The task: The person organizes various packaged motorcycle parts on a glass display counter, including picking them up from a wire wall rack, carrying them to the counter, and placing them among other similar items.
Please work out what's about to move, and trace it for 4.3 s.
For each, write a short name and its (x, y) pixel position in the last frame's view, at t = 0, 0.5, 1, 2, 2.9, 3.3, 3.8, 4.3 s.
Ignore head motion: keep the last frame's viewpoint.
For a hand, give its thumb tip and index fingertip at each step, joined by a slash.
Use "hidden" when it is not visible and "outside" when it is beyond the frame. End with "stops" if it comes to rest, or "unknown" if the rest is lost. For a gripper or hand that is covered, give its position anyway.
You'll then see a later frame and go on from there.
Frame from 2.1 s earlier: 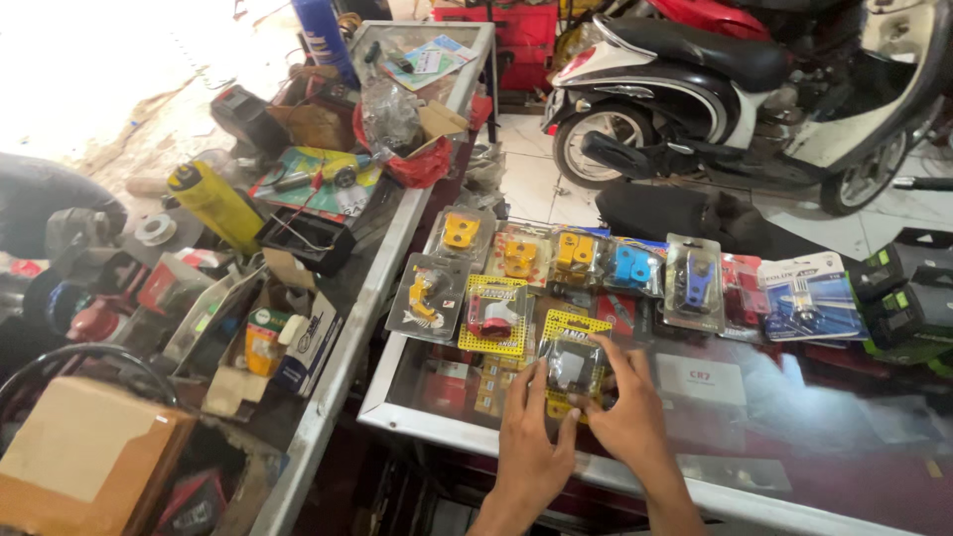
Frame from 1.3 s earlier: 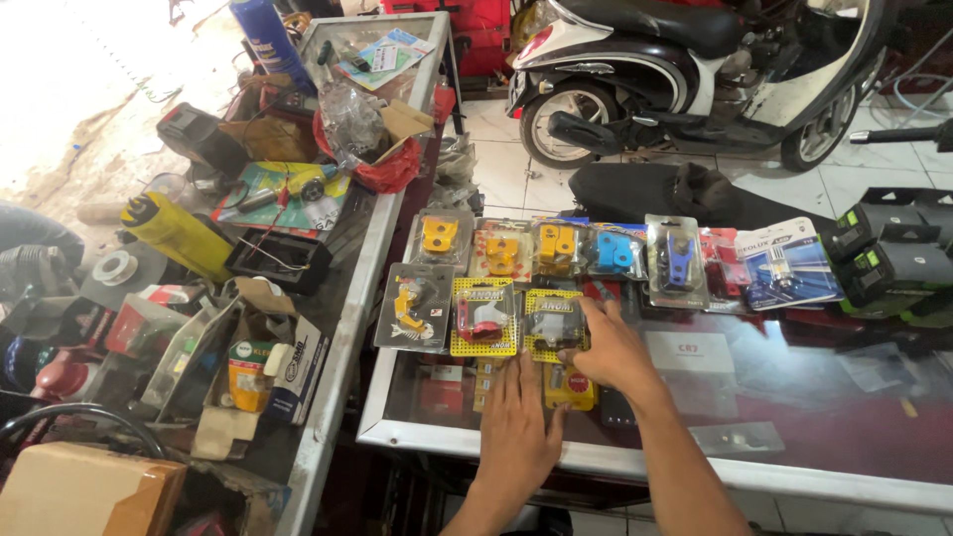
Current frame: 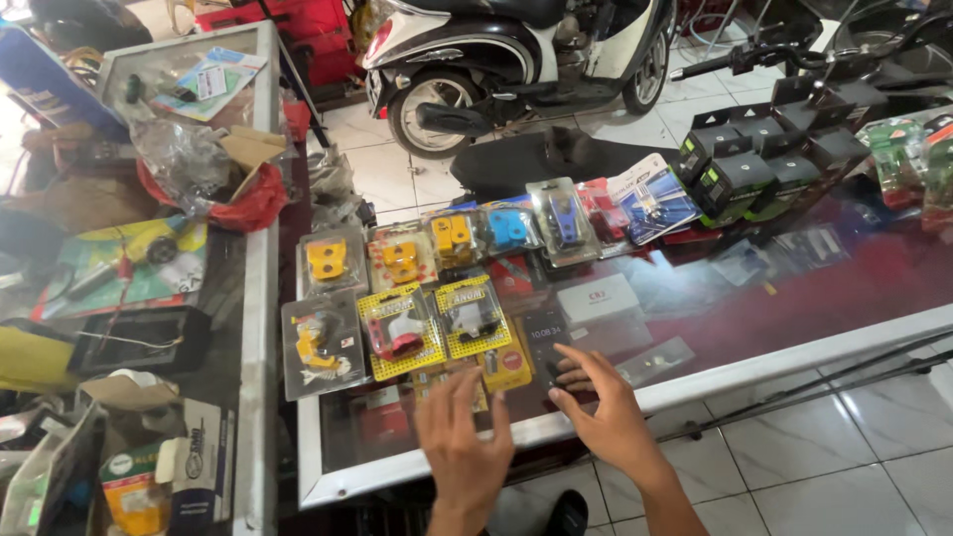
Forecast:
left hand: (497, 394)/(474, 367) (448, 319)/(412, 287) (445, 315)/(423, 288) (603, 368)/(593, 323) outside outside outside outside
right hand: (550, 391)/(555, 344) (503, 335)/(505, 276) (494, 331)/(494, 273) (626, 376)/(633, 322) outside outside outside outside

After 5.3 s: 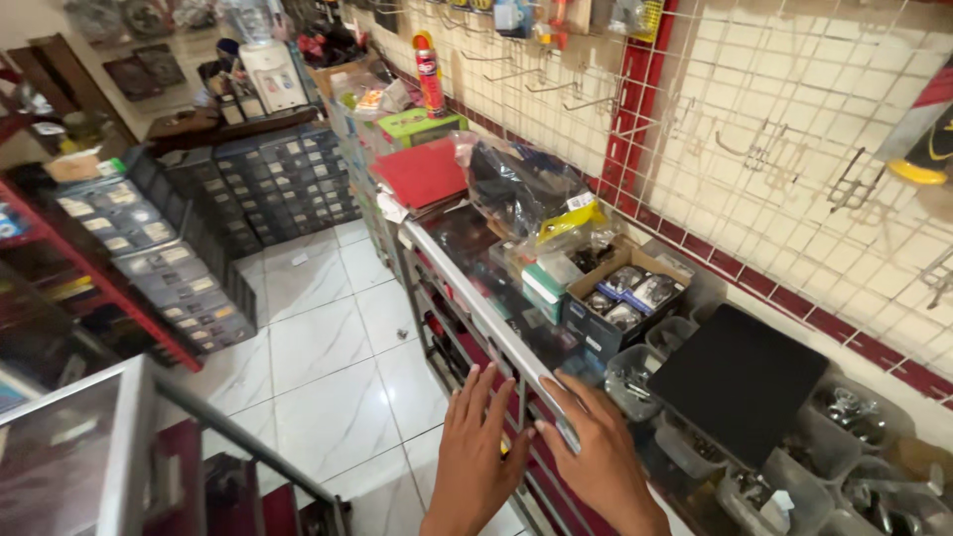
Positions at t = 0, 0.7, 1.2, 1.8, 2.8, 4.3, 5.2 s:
yellow blister pack with silver part: (637, 16) (637, 16) (637, 16) outside outside outside (545, 214)
left hand: (531, 432)/(510, 379) (535, 252)/(530, 207) (552, 28)/outside outside unknown
right hand: (542, 425)/(545, 378) (550, 256)/(561, 219) (592, 44)/(611, 12) outside outside outside (518, 196)/(539, 178)

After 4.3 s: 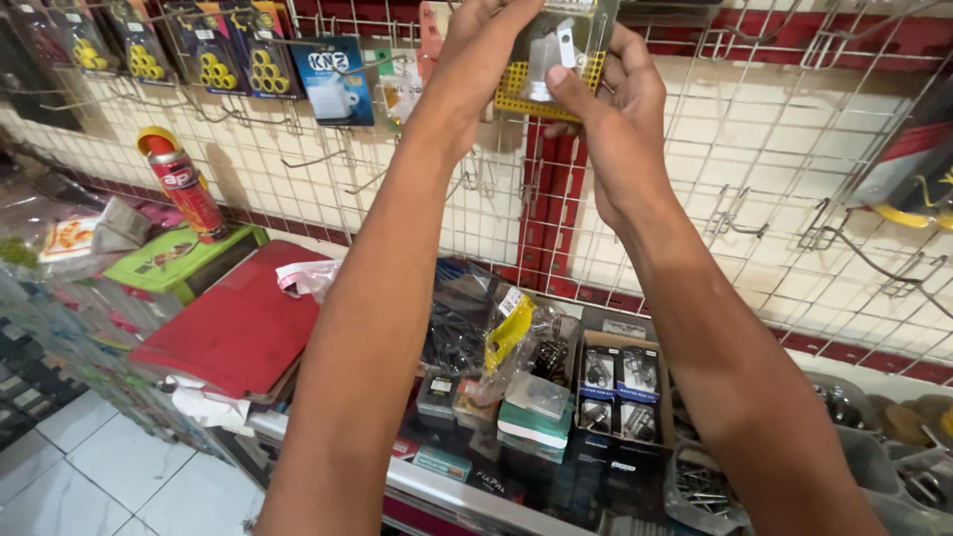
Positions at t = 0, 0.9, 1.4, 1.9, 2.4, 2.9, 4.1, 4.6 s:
yellow blister pack with silver part: (554, 60) (568, 379) outside outside outside hidden hidden hidden
left hand: outside/(543, 1) (594, 417)/(574, 383) outside outside outside unknown
right hand: (553, 68)/(578, 26) (611, 419)/(593, 362) outside outside outside unknown

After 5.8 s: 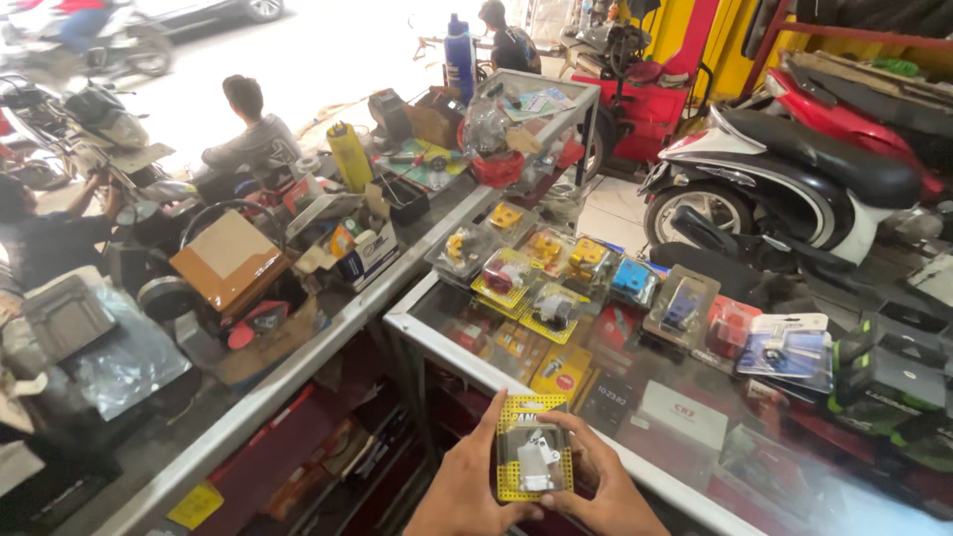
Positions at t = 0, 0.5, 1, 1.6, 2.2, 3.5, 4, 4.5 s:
yellow blister pack with silver part: (533, 448) (553, 364) (549, 293) (544, 268) (538, 273) (545, 272) (545, 270) (547, 258)
left hand: (544, 517)/(499, 388) (556, 418)/(538, 320) (526, 338)/(523, 266) (496, 275)/(498, 244) (501, 281)/(502, 247) (506, 281)/(508, 243) (506, 275)/(505, 245) (545, 310)/(552, 287)
right hand: (544, 504)/(542, 421) (555, 423)/(563, 353) (541, 345)/(569, 296) (536, 298)/(564, 262) (533, 303)/(563, 272) (537, 300)/(574, 273) (536, 306)/(583, 276) (555, 328)/(593, 295)

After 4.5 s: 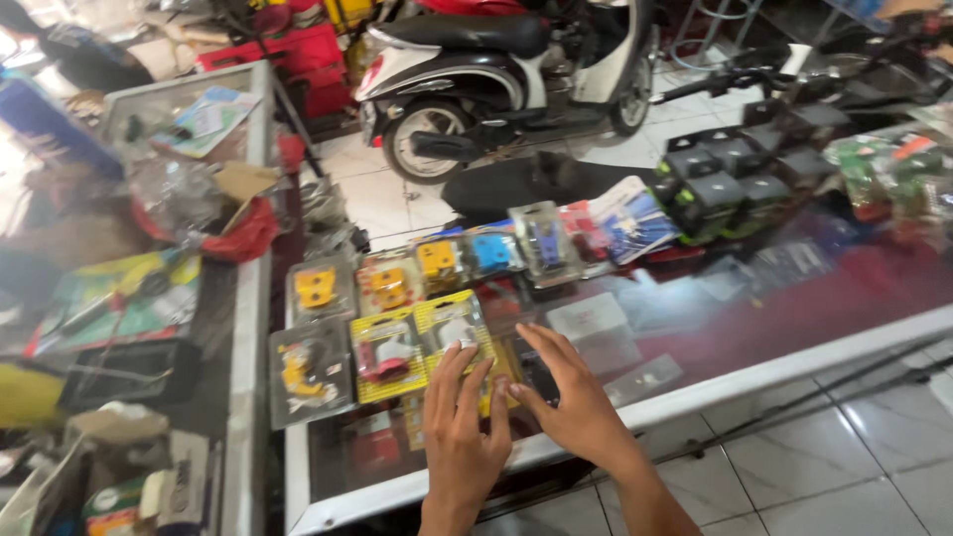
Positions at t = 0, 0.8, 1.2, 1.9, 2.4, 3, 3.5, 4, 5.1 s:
left hand: (499, 388)/(488, 360) (900, 516)/(926, 467) outside outside outside outside outside outside outside
right hand: (515, 390)/(522, 327) (927, 528)/(941, 474) outside outside outside outside outside outside unknown

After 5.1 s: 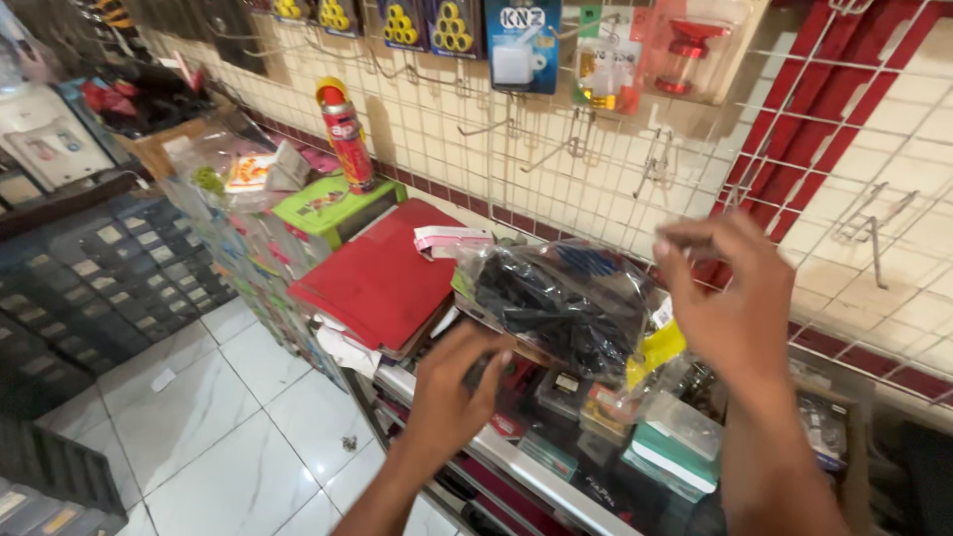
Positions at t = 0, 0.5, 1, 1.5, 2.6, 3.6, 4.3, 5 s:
beige blister pack with red part: (694, 49) (694, 49) (694, 49) (690, 32) outside (594, 197) (562, 301) (428, 469)
left hand: (506, 360)/(508, 347) (642, 179)/(642, 147) outside outside outside (577, 123)/(586, 112) (551, 242)/(556, 237) (395, 468)/(387, 432)
right hand: (662, 248)/(664, 233) (681, 149)/(697, 117) (695, 54)/outside (651, 57)/outside outside (590, 240)/(644, 179) (542, 345)/(570, 317) outside/(444, 491)

